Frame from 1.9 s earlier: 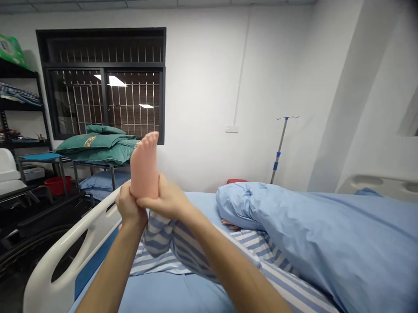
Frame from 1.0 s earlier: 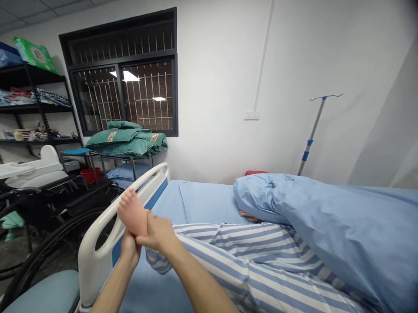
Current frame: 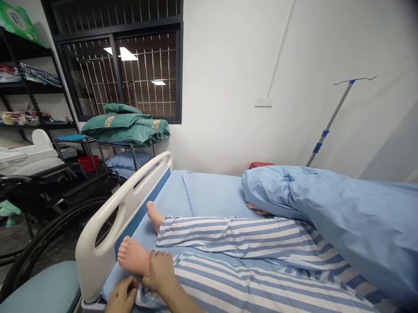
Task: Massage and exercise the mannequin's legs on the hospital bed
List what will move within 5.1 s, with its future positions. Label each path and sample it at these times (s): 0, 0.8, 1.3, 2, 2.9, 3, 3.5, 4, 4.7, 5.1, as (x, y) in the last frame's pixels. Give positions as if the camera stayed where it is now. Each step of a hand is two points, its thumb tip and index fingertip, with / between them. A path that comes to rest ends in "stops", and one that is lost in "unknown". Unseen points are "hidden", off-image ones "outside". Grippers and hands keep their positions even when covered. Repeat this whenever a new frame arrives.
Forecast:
mannequin's left leg in striped pajamas: (232, 285) (238, 294) (243, 288) stops
mannequin's right leg in striped pajamas: (229, 236) (229, 236) (233, 233) (235, 227) (245, 206) (247, 203) (260, 195) (243, 208) (249, 205) (268, 190)
left hand: (136, 285)/(138, 285) (134, 273)/(128, 278) (189, 229)/(195, 218) (175, 214)/(176, 210) (191, 228)/(190, 222) (196, 228)/(195, 222) (215, 230)/(211, 223) (182, 219)/(183, 211) (184, 202)/(185, 195) (213, 227)/(210, 216)
right hand: (145, 276)/(151, 254) (161, 240)/(158, 234) (230, 250)/(228, 251) (239, 253)/(233, 246) (244, 222)/(240, 222) (247, 219)/(243, 219) (254, 219)/(258, 206) (244, 226)/(242, 219) (244, 223)/(242, 217) (260, 213)/(266, 204)

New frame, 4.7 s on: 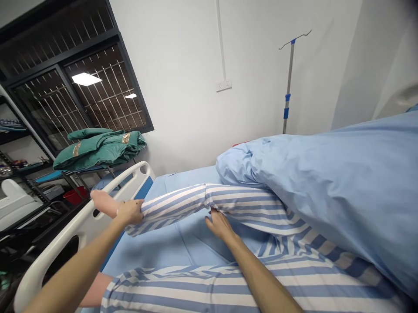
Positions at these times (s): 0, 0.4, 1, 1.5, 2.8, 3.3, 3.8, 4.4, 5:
mannequin's right leg in striped pajamas: (206, 197) (221, 176) (220, 176) (204, 212) (219, 177) (203, 202) (200, 208) (196, 217) (194, 223)
left hand: (139, 216)/(143, 207) (178, 231)/(175, 220) (169, 229)/(169, 219) (132, 219)/(138, 212) (176, 230)/(177, 220) (137, 227)/(139, 219) (138, 234)/(140, 222) (142, 237)/(146, 226) (140, 228)/(145, 226)
right hand: (207, 217)/(208, 211) (219, 202)/(223, 190) (221, 205)/(225, 189) (212, 234)/(210, 226) (216, 217)/(215, 195) (209, 223)/(209, 213) (209, 227)/(209, 219) (212, 239)/(211, 227) (212, 248)/(214, 238)

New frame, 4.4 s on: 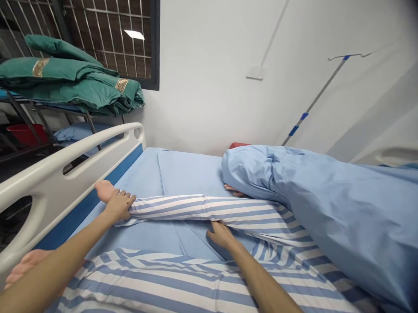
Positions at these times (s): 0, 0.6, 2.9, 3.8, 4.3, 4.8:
mannequin's left leg in striped pajamas: (206, 285) (206, 285) (194, 300) (209, 306) outside (253, 283)
mannequin's right leg in striped pajamas: (204, 208) (200, 214) (214, 235) stops
left hand: (128, 212)/(134, 200) (127, 201)/(132, 200) (106, 292)/(126, 266) (80, 308)/(112, 272) unknown
right hand: (210, 231)/(208, 218) (208, 240)/(208, 228) outside outside unknown

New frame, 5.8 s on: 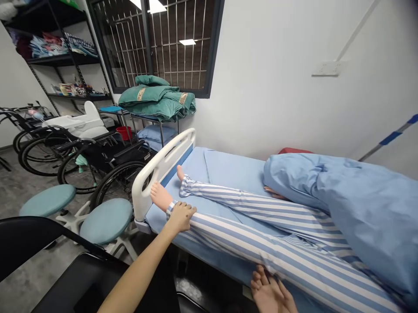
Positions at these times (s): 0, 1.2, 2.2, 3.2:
mannequin's left leg in striped pajamas: (258, 248) (257, 253) (304, 245) (262, 245)
left hand: (187, 221)/(195, 213) (185, 223)/(195, 213) (224, 242)/(226, 222) (189, 214)/(197, 205)
right hand: (278, 277)/(266, 268) (269, 276)/(266, 285) (373, 303)/(362, 308) (274, 268)/(272, 271)

